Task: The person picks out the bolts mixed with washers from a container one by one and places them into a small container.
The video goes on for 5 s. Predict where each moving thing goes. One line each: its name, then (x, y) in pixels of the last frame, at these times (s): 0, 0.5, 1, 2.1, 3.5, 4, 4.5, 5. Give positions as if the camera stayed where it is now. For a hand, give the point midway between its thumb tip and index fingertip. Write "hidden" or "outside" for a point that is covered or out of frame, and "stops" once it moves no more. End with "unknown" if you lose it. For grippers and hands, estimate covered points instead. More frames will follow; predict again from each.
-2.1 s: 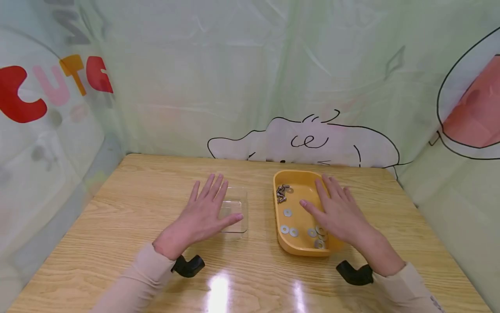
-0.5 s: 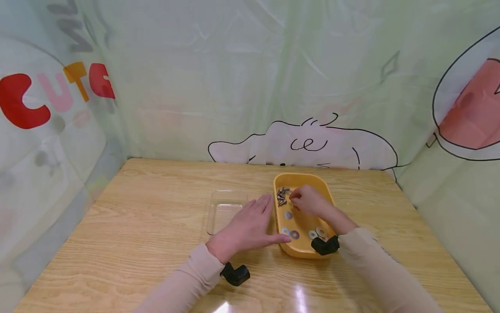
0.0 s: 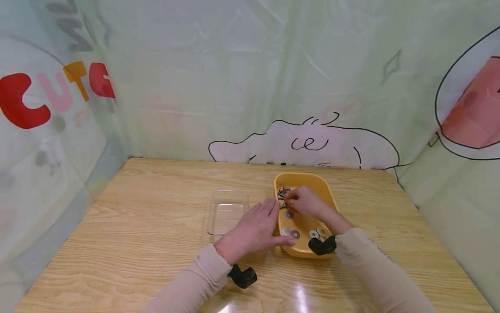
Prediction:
small dark metal bolt: hidden (287, 214) (285, 214) hidden (283, 214) (283, 213) (284, 209) (282, 203)
left hand: (298, 219) (297, 221) (298, 222) (298, 223) (300, 222) (299, 222) (290, 214) (273, 208)
right hand: (297, 202) (298, 210) (294, 208) (288, 210) (290, 207) (289, 207) (291, 201) (290, 196)

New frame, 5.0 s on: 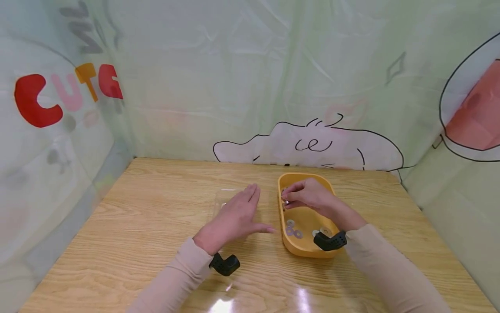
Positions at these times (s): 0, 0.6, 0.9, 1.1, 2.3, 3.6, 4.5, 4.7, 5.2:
small dark metal bolt: (286, 203) (271, 201) (264, 201) (258, 201) (228, 208) (218, 218) (235, 207) stops
left hand: (278, 208) (253, 203) (243, 203) (241, 205) (239, 212) (240, 213) (240, 212) (239, 212) (240, 208)
right hand: (294, 196) (283, 195) (275, 196) (270, 196) (242, 202) (234, 211) (252, 199) (258, 197) (273, 193)

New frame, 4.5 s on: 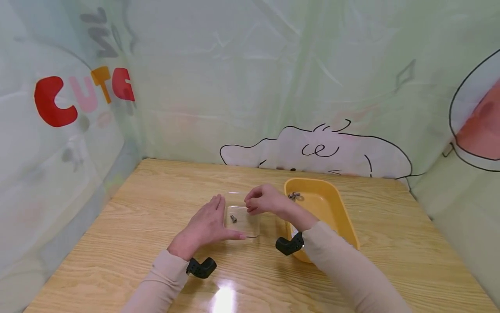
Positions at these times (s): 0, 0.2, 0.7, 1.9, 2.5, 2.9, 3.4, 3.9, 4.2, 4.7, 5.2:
left hand: (245, 215) (245, 215) (245, 211) (276, 209) (298, 218) (310, 223) stops
right hand: (258, 203) (263, 201) (279, 196) (309, 197) (308, 203) (307, 207) (302, 207) stops

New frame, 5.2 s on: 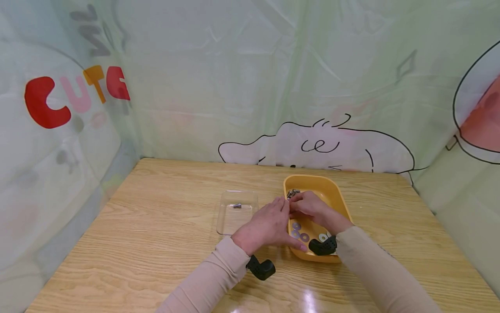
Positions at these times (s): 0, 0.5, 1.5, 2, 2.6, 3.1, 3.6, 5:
small dark metal bolt: hidden hidden (292, 206) (296, 202) (294, 198) (289, 195) (279, 194) (241, 209)
left hand: (309, 223) (309, 223) (310, 221) (309, 220) (295, 216) (279, 211) (263, 206) unknown
right hand: (298, 204) (298, 205) (301, 199) (306, 196) (304, 192) (297, 189) (287, 190) (250, 202)

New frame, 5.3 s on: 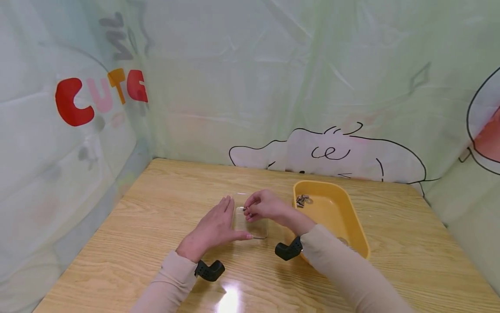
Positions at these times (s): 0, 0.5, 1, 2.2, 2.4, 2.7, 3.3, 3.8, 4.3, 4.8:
small dark metal bolt: (246, 213) (239, 220) hidden (265, 221) stops
right hand: (257, 209) (252, 212) (249, 217) (253, 210) (259, 206) (269, 199) (293, 195) (309, 195) (319, 195) (321, 197)

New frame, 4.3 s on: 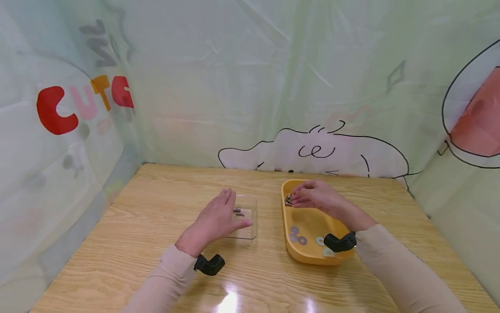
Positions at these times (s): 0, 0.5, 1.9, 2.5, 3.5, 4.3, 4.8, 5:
left hand: (254, 206) (275, 209) (305, 223) (305, 225) stops
right hand: (305, 193) (308, 195) (297, 200) (300, 204) (298, 209) stops

